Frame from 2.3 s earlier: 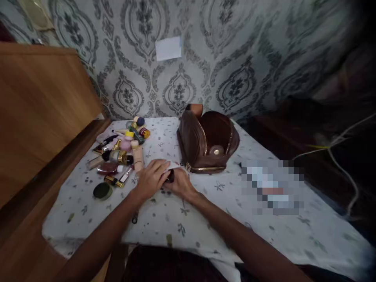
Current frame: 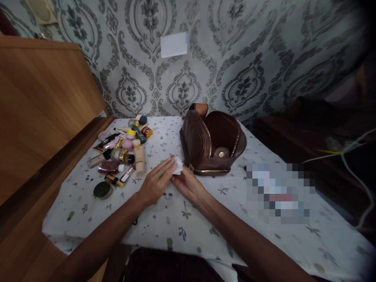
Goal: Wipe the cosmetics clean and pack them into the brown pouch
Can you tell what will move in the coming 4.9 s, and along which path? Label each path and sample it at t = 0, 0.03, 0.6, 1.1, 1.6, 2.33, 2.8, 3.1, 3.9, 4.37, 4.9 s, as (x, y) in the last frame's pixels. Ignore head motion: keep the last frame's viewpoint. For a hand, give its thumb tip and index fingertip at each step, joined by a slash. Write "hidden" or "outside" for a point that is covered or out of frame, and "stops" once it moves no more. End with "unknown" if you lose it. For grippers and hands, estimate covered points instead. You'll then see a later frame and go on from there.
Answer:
white wipe: (177, 166) (178, 166) (161, 178) (157, 181) (156, 186) (170, 165) (166, 169) (161, 155) (171, 190) (176, 188) (167, 193)
red perfume bottle: hidden hidden (172, 168) (171, 167) (170, 163) (174, 158) (172, 164) (166, 170) hidden hidden hidden
left hand: (170, 176)/(179, 164) (170, 176)/(180, 164) (164, 166)/(169, 161) (161, 164)/(166, 160) (163, 164)/(166, 163) (163, 174)/(176, 171) (156, 171)/(165, 173) (163, 172)/(165, 159) (170, 171)/(165, 187) (174, 176)/(169, 189) (173, 183)/(173, 184)
right hand: (176, 163)/(175, 162) (177, 163)/(175, 162) (180, 161)/(171, 161) (177, 162)/(172, 160) (178, 161)/(176, 161) (179, 158)/(173, 162) (178, 160)/(171, 165) (173, 168)/(171, 166) (198, 121)/(199, 120) unknown

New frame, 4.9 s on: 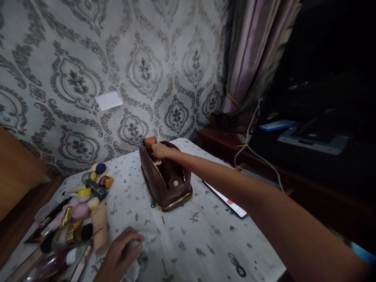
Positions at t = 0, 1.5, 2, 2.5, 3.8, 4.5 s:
white wipe: (134, 265) (42, 221) (48, 219) hidden (133, 243) (120, 243)
round pink compact: (45, 212) hidden hidden hidden hidden (128, 231)
left hand: (138, 245)/(141, 244) (43, 209)/(38, 208) (53, 199)/(50, 200) unknown
right hand: (150, 152)/(152, 152) (113, 248)/(112, 252) (113, 246)/(111, 252) (107, 239)/(109, 231) (127, 223)/(127, 228) (126, 241)/(127, 234)

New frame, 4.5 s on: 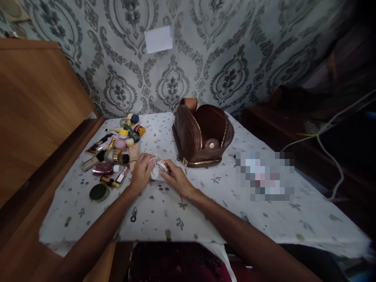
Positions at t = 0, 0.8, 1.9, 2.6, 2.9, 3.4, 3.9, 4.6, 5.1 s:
white wipe: (155, 172) (156, 175) (165, 184) (161, 180) (163, 183) (163, 180) (164, 183) (165, 183) (168, 187)
round pink compact: (162, 166) (164, 165) (174, 171) (168, 169) (173, 171) (172, 170) (174, 171) (174, 170) (178, 174)
left hand: (154, 159)/(157, 160) (156, 164)/(158, 156) (166, 175)/(168, 166) (162, 172)/(164, 163) (164, 174)/(165, 170) (161, 171)/(165, 165) (164, 174)/(169, 163) (163, 172)/(166, 167) (166, 177)/(171, 169)
right hand: (160, 172)/(160, 168) (164, 170)/(161, 156) (173, 174)/(171, 166) (168, 175)/(166, 164) (175, 174)/(172, 163) (172, 175)/(171, 166) (171, 174)/(169, 164) (175, 174)/(176, 164) (173, 177)/(174, 172)

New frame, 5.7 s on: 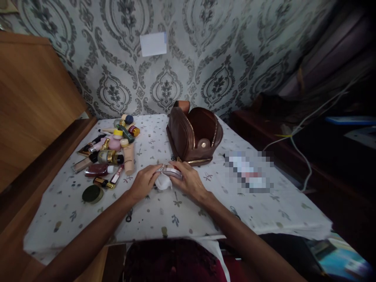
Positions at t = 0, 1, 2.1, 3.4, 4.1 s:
white wipe: (163, 183) (165, 177) (171, 169) (175, 190) (160, 180)
round pink compact: (172, 172) (175, 165) (176, 163) hidden (204, 115)
left hand: (159, 172)/(164, 166) (159, 173)/(167, 160) (170, 188)/(182, 180) (170, 189)/(178, 189) (158, 171)/(161, 172)
right hand: (169, 174)/(169, 166) (177, 158)/(169, 159) (185, 156)/(167, 165) (165, 190)/(167, 164) (203, 127)/(202, 108)

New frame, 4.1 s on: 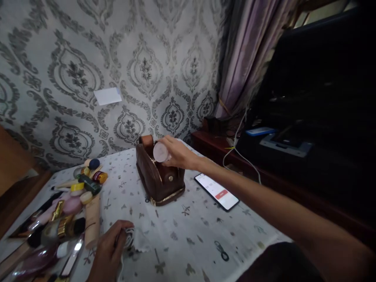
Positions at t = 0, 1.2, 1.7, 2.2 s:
white wipe: (130, 241) hidden (139, 239) (138, 239)
right hand: (163, 163)/(157, 146) (158, 154)/(154, 153) (153, 161)/(150, 163) unknown

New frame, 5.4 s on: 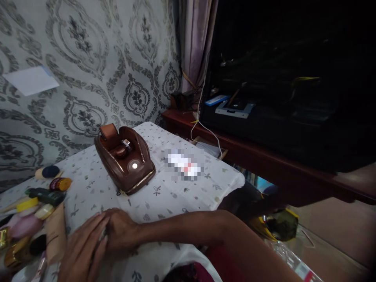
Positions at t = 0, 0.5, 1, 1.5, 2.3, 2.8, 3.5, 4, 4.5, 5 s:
white wipe: hidden hidden hidden hidden (75, 239) (84, 234) (95, 227) (86, 239) (67, 237) (70, 242)
frosted jar with gold lid: hidden (96, 226) (94, 225) (92, 224) (87, 232) (95, 214) (96, 210) (97, 214) (92, 213) (91, 208)
left hand: (95, 240)/(103, 219) (93, 235)/(90, 211) (98, 242)/(109, 220) (89, 223)/(84, 207) (98, 227)/(82, 206) (95, 240)/(97, 225) (97, 248)/(110, 231) (82, 254)/(88, 235) (64, 242)/(68, 223) (68, 239)/(71, 229)
right hand: (90, 255)/(94, 234) (90, 254)/(98, 220) (91, 265)/(92, 226) (82, 255)/(91, 206) (94, 221)/(90, 223) (95, 210)/(93, 215) (100, 200)/(90, 215) (98, 202)/(90, 218) (93, 207)/(93, 211) (88, 223)/(94, 199)

